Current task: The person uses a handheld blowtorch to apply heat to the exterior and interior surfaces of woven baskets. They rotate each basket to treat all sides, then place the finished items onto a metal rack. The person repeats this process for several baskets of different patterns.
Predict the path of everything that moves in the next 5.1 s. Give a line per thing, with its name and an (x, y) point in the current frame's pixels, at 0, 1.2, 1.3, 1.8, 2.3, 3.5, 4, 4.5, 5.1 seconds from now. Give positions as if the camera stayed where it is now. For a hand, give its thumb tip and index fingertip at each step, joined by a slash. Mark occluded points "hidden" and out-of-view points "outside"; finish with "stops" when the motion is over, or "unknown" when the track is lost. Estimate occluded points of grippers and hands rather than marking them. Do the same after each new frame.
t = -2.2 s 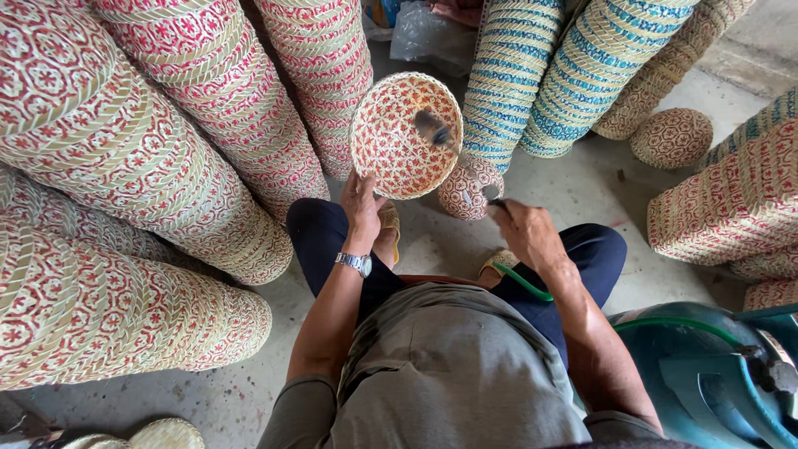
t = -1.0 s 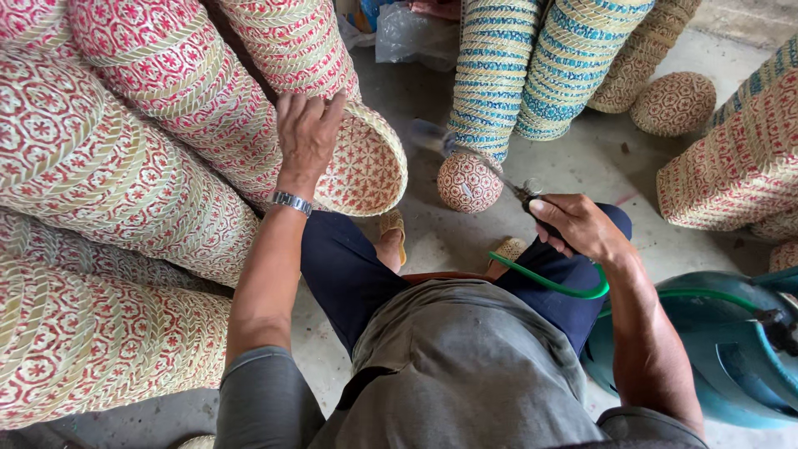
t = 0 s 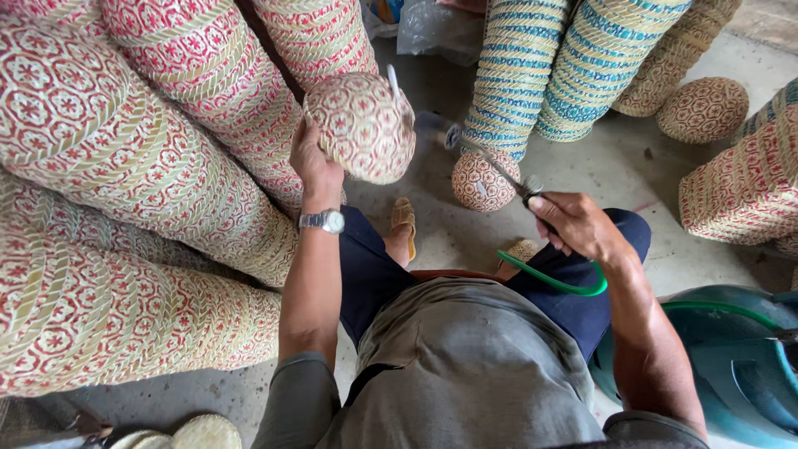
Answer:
gas blowtorch with green hose: (494, 165) (535, 101) (536, 99) (539, 89) (523, 90) (515, 87) (511, 91) (515, 88) (524, 80)
red-patterned woven dome basket: (360, 127) (225, 88) (161, 76) outside (4, 50) hidden hidden outside outside
left hand: (310, 120)/(309, 108) (168, 156)/(173, 126) (105, 153)/(101, 122) outside outside unknown
right hand: (530, 199)/(538, 229) (532, 171)/(538, 191) (533, 170)/(537, 188) (536, 161)/(549, 180) (522, 157)/(539, 164) (523, 164)/(530, 176) (520, 163)/(525, 172) (524, 164)/(534, 171) (521, 146)/(536, 152)

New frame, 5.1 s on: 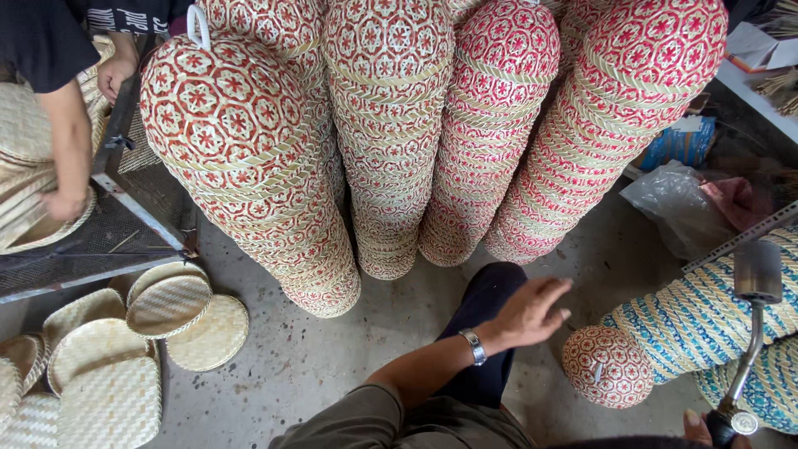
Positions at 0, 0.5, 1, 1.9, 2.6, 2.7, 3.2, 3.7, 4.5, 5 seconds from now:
gas blowtorch with green hose: (754, 342) (794, 369) (783, 371) (756, 365) (726, 349) (726, 351) (704, 354) (685, 376) (685, 382) (652, 383)
red-patterned woven dome basket: (607, 367) (607, 367) (607, 367) (592, 343) (591, 396) (587, 378) (613, 267) (581, 233) (576, 223) (575, 229)
left hand: (565, 313)/(567, 282) (566, 387)/(567, 371) (563, 373)/(565, 346) (585, 355)/(591, 323) (577, 376)/(562, 381) (572, 363)/(560, 370) (568, 243)/(558, 255) (524, 192)/(543, 190) (508, 195)/(533, 196) (516, 198)/(542, 202)
right hand: (690, 391)/(699, 409) (718, 428)/(716, 439) (723, 409)/(722, 420) (708, 400)/(712, 413) (699, 394)/(698, 407) (702, 396)/(699, 409) (705, 410)/(686, 434) outside outside outside

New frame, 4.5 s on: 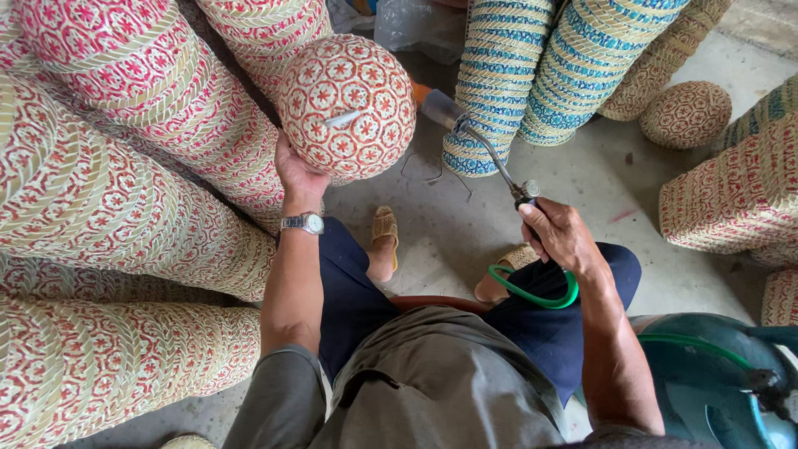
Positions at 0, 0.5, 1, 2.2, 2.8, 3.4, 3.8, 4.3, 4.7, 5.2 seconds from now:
gas blowtorch with green hose: (493, 155) (477, 176) (491, 165) (495, 154) (479, 152) (456, 176) (479, 170) (488, 173) (492, 156) (490, 162)
red-patterned woven dome basket: (348, 107) (353, 112) (348, 107) (376, 128) (382, 137) (381, 148) (373, 136) (362, 115) (367, 109) (369, 104)
left hand: (280, 133)/(304, 115) (290, 130)/(314, 113) (288, 133)/(316, 113) (328, 110)/(334, 125) (362, 143)/(364, 137) (356, 152)/(357, 146) (340, 152)/(341, 147) (322, 146)/(329, 135) (317, 137)/(321, 123) (315, 119)/(320, 104)
right hand: (521, 209)/(528, 236) (516, 221)/(523, 246) (517, 215)/(521, 241) (537, 189)/(546, 218) (522, 187)/(539, 213) (501, 211)/(517, 228) (507, 213)/(519, 226) (521, 221)/(533, 242) (528, 211)/(536, 237) (544, 208)/(550, 237)

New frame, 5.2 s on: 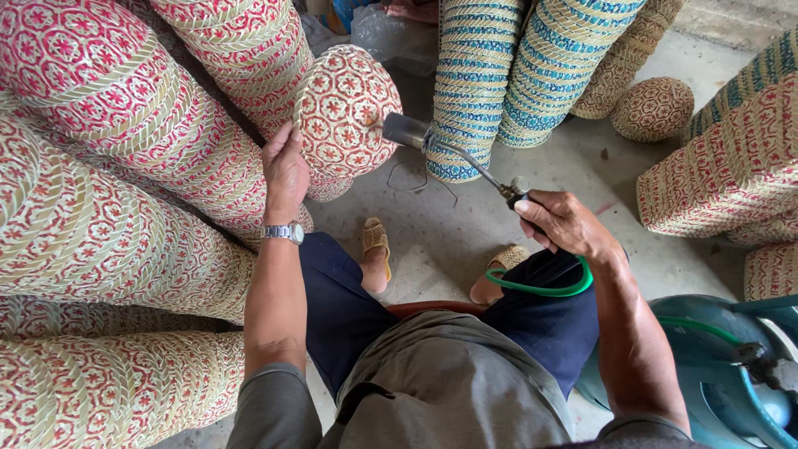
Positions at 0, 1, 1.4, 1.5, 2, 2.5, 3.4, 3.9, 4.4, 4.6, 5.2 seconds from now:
gas blowtorch with green hose: (469, 160) (487, 184) (523, 162) (509, 172) (514, 175) (521, 124) (509, 90) (482, 118) (434, 185) (424, 205) (432, 178)
red-patterned woven dome basket: (348, 112) (367, 141) (387, 149) (381, 138) (376, 102) (393, 100) (452, 191) (423, 166) (351, 121) (304, 119) (347, 135)
left hand: (295, 131)/(299, 116) (340, 149)/(341, 136) (388, 173)/(390, 166) (388, 172)/(390, 163) (392, 169)/(399, 158) (397, 176)/(403, 168) (447, 196)/(427, 161) (374, 186)/(375, 187) (341, 180)/(326, 167) (323, 178)/(309, 172) (358, 192)/(343, 187)
right hand: (523, 200)/(532, 227) (517, 217)/(529, 232) (536, 208)/(540, 230) (534, 215)/(536, 232) (544, 212)/(545, 205) (540, 174)/(547, 199) (503, 169)/(526, 167) (500, 188)/(512, 192) (466, 231)/(479, 226) (466, 245)/(474, 237) (467, 219)/(480, 216)

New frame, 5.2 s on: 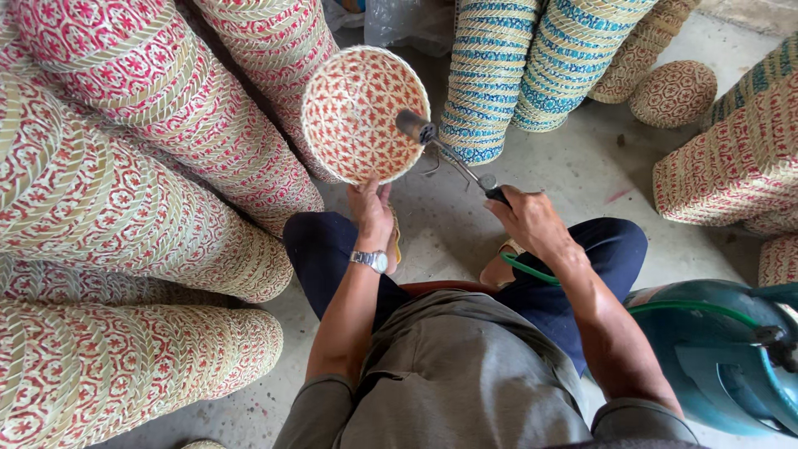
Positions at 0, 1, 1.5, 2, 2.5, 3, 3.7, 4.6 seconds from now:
gas blowtorch with green hose: (454, 160) (492, 136) (506, 155) (510, 141) (487, 142) (490, 149) (524, 160) (535, 112)
red-patterned woven dome basket: (367, 116) (385, 119) (383, 113) (384, 114) (416, 132) (422, 139) (379, 133) (482, 203)
left hand: (375, 175)/(361, 169) (370, 173)/(363, 162) (365, 167)/(361, 160) (348, 157)/(346, 150) (376, 164)/(378, 160) (382, 169)/(385, 166) (334, 156)/(334, 162) (423, 196)/(399, 172)
right hand: (488, 202)/(501, 200) (521, 193)/(528, 205) (530, 215)/(541, 231) (543, 193)/(549, 221) (509, 190)/(526, 195) (503, 197)/(519, 199) (549, 200)/(560, 225) (533, 180)/(549, 192)

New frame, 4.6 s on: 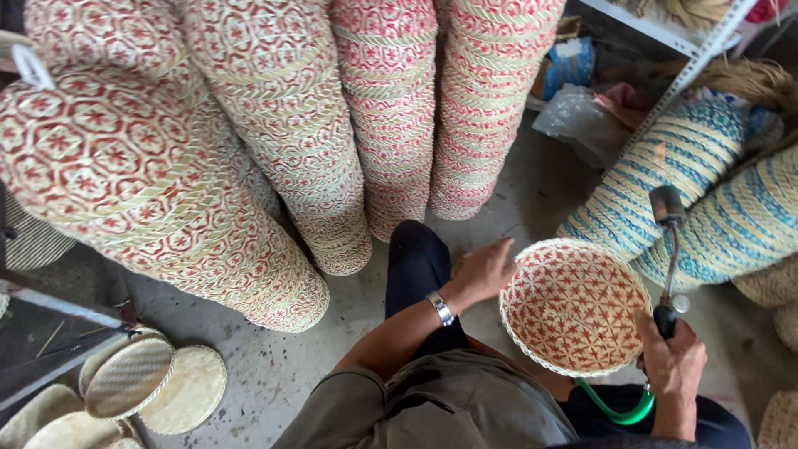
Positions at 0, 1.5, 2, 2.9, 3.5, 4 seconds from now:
gas blowtorch with green hose: (673, 256) (656, 243) (689, 250) (664, 251) (652, 255) (661, 268)
red-patterned woven dome basket: (575, 307) (486, 157) (343, 62) (244, 15) stops
left hand: (528, 268)/(518, 238) (433, 167)/(441, 162) (276, 103)/(284, 75) (229, 35)/(190, 65) outside outside
right hand: (640, 314)/(649, 334) (655, 317)/(640, 327) (674, 316)/(663, 325) (658, 316)/(647, 326) (649, 312)/(647, 327) (638, 310)/(633, 328)

